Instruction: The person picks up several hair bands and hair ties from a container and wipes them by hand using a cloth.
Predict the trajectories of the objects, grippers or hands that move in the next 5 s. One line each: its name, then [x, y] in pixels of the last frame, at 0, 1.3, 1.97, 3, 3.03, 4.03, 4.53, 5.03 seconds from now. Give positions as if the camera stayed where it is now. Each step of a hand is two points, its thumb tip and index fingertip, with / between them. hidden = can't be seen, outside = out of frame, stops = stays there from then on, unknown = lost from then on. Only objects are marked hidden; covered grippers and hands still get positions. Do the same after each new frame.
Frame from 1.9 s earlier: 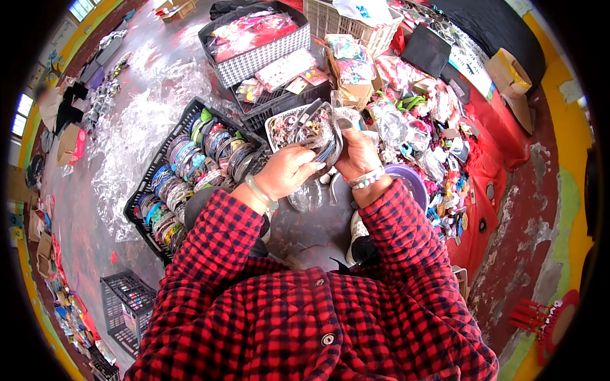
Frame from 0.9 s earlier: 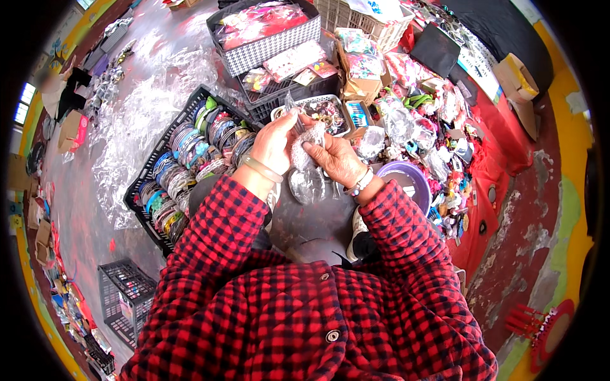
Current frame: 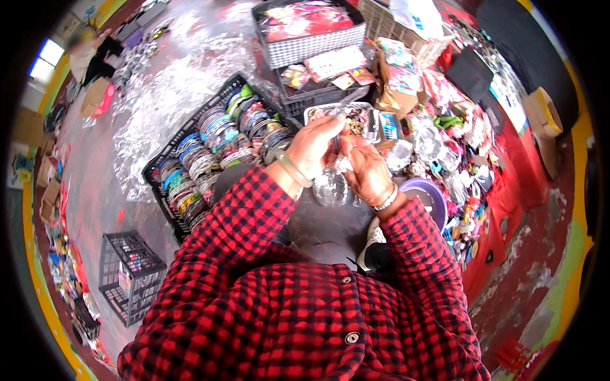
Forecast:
grey-brown wiping cloth: [341, 166] [353, 175] [387, 173] [461, 161] [461, 161] [393, 143] [380, 134] [405, 134]
bunch of dark grey headbands: [339, 124] [195, 129] [228, 117] hidden hidden hidden hidden hidden
bunch of brown and grey headbands: [360, 194] [360, 194] [360, 194] [360, 194] [366, 195] [357, 113] [374, 111] [378, 121]
left hand: [338, 117]/[349, 130] [207, 147]/[206, 144] [239, 107]/[236, 102] [349, 200]/[355, 194] [349, 199]/[354, 194] [359, 135]/[361, 114] [369, 152]/[377, 137] [377, 165]/[381, 157]
right hand: [343, 169]/[340, 145] [366, 173]/[368, 168] [409, 168]/[397, 159] [496, 158]/[485, 139] [496, 158]/[485, 139] [419, 127]/[397, 116] [384, 131]/[381, 122] [414, 124]/[403, 123]

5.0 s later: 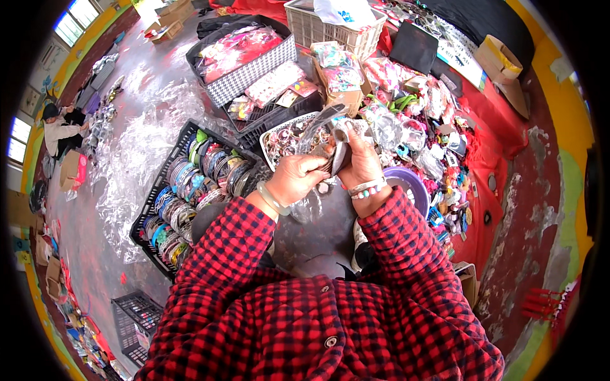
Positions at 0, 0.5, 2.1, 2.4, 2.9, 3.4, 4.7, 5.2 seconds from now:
grey-brown wiping cloth: [343, 138] [344, 149] [289, 162] [302, 160] [326, 148] [326, 150] [304, 159] [295, 171]
bunch of brown and grey headbands: [319, 131] [323, 141] [317, 125] [322, 116] [335, 113] [331, 115] [312, 121] [290, 143]
left hand: [326, 176]/[328, 167] [328, 181]/[332, 172] [313, 163]/[313, 150] [332, 156]/[336, 137] [332, 166]/[338, 151] [333, 168]/[339, 155] [286, 128]/[301, 130] [255, 119]/[268, 127]
right hand: [349, 125]/[339, 128] [359, 128]/[345, 133] [313, 157]/[318, 131] [327, 136]/[325, 132] [368, 112]/[353, 109] [361, 114]/[346, 113] [299, 166]/[309, 154] [300, 184]/[308, 175]

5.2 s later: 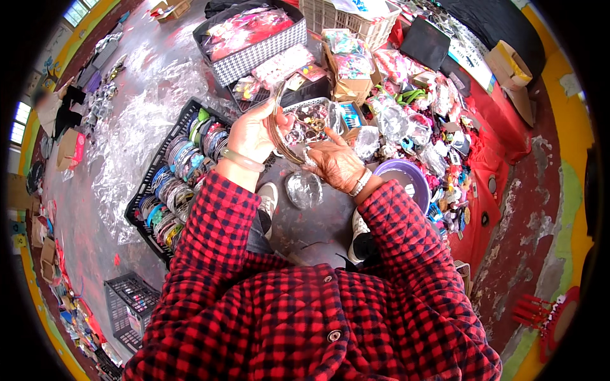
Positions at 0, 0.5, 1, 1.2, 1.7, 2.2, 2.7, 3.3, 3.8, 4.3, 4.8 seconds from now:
grey-brown wiping cloth: [302, 154] [306, 157] [308, 163] [307, 158] [307, 162] [347, 168] [355, 114] [333, 142] [356, 137] [366, 139] [386, 127]
bunch of brown and grey headbands: [297, 126] [314, 116] [315, 125] [314, 119] [296, 122] [242, 106] [301, 96] [342, 105] [322, 114] [321, 115] [290, 115]
left hand: [264, 98]/[277, 107] [291, 106]/[304, 110] [279, 99]/[304, 112] [288, 104]/[306, 114] [263, 94]/[270, 102] [203, 91]/[209, 97] [306, 117]/[312, 112] [329, 147]/[335, 142] [323, 163]/[327, 158] [323, 170]/[329, 164] [280, 162]/[282, 159]
right hand: [306, 168]/[315, 159] [301, 164]/[313, 156] [303, 168]/[315, 161] [303, 163]/[313, 157] [302, 167]/[316, 163] [341, 139]/[341, 141] [389, 104]/[368, 88] [339, 135]/[335, 124] [380, 111]/[368, 106] [399, 108]/[381, 102] [419, 109]/[407, 103]

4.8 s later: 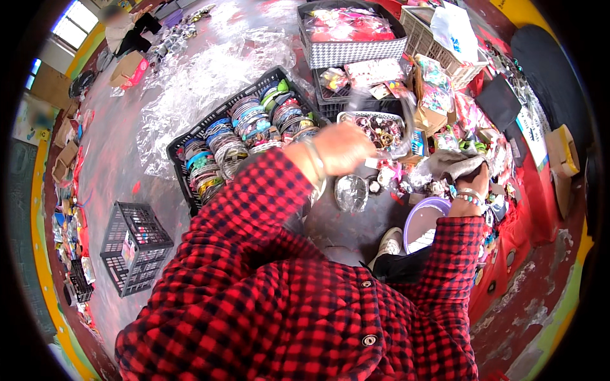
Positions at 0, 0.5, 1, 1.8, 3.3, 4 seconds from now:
grey-brown wiping cloth: [450, 165] [456, 173] [467, 177] [460, 191] [417, 178] hidden
bunch of brown and grey headbands: [383, 119] [235, 119] hidden hidden hidden hidden
bunch of silver and blue headbands: [351, 192] [351, 192] [351, 192] [347, 196] [440, 137] [430, 138]
clear plastic bag: [351, 192] [351, 192] [351, 192] [349, 197] [445, 135] [433, 137]
left hand: [358, 157]/[361, 155] [233, 130]/[230, 121] [354, 136]/[355, 130] [337, 188]/[332, 175] [416, 156]/[421, 142] [411, 146]/[413, 126]
right hand: [482, 160]/[474, 150] [487, 166]/[485, 161] [503, 168]/[488, 156] [489, 176]/[480, 172] [424, 148]/[421, 150] [428, 156]/[434, 160]

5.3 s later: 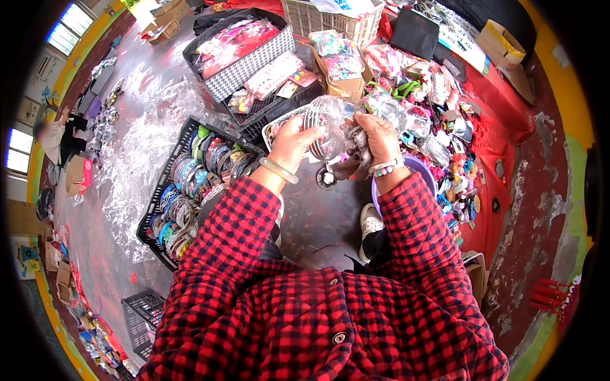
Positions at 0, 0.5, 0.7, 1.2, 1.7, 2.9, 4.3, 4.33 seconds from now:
grey-brown wiping cloth: [356, 152] [376, 143] [384, 140] [377, 155] [370, 156] [363, 151] [348, 165] [347, 163]
bunch of silver and blue headbands: [319, 131] [298, 98] [287, 105] [263, 102] [275, 116] [358, 122] [325, 116] [328, 118]
clear plastic bag: [333, 124] [354, 91] [375, 86] [334, 149] [326, 180] [105, 129] hidden hidden
left hand: [322, 128]/[324, 124] [273, 111]/[272, 106] [247, 108]/[251, 102] [225, 104]/[236, 100] [284, 122]/[283, 99] [105, 132]/[110, 146] [330, 154]/[328, 149] [330, 153]/[328, 149]
right hand: [359, 115]/[350, 119] [395, 107]/[388, 108] [412, 108]/[406, 111] [372, 125]/[370, 128] [356, 136]/[352, 137] [362, 117]/[357, 120] [332, 135]/[334, 135] [333, 134]/[334, 133]

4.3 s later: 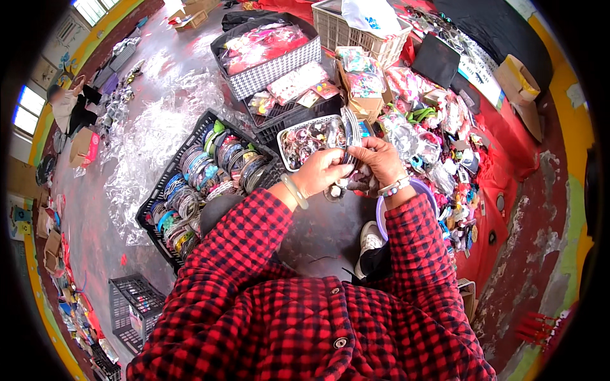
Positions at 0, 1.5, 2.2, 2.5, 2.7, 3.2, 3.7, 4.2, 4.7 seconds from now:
grey-brown wiping cloth: [362, 179] [364, 180] [368, 150] [376, 138] [382, 124] [410, 132] [345, 166] [364, 188] [356, 189]
bunch of silver and blue headbands: [350, 133] [348, 138] [329, 139] [331, 141] [331, 140] [334, 138] [328, 141] [324, 131] [329, 136]
left hand: [347, 167]/[345, 163] [347, 164]/[348, 160] [336, 149]/[333, 149] [336, 150]/[335, 151] [335, 151]/[333, 150] [340, 155]/[340, 154] [338, 169]/[343, 162] [342, 174]/[344, 166] [344, 174]/[349, 167]
right hand: [352, 150]/[354, 149] [361, 144]/[357, 144] [388, 129]/[387, 128] [409, 122]/[396, 114] [431, 129]/[415, 114] [449, 127]/[432, 99] [346, 161]/[340, 138] [357, 149]/[365, 159] [347, 158]/[359, 165]

